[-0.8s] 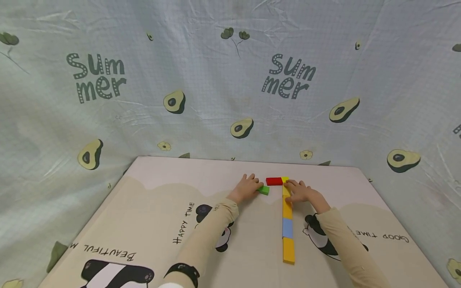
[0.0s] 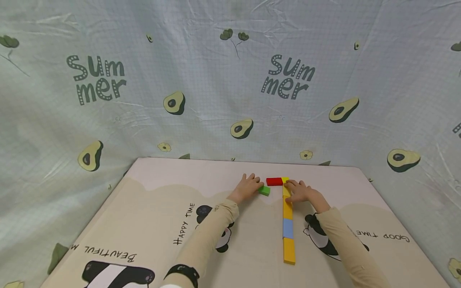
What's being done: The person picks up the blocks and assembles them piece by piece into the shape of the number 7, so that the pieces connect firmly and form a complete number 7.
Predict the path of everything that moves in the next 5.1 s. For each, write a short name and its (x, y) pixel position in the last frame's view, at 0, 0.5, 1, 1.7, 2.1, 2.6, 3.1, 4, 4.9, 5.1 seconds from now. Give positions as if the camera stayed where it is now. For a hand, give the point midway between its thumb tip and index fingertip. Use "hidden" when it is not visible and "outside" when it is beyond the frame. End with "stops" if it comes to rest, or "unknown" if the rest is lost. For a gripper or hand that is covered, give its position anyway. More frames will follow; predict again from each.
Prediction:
green rectangular block: (264, 190) (264, 185) (260, 180) stops
left hand: (257, 188) (257, 183) (255, 179) (256, 180) (255, 181) (254, 182) (254, 186) (255, 188) (246, 184) (245, 185)

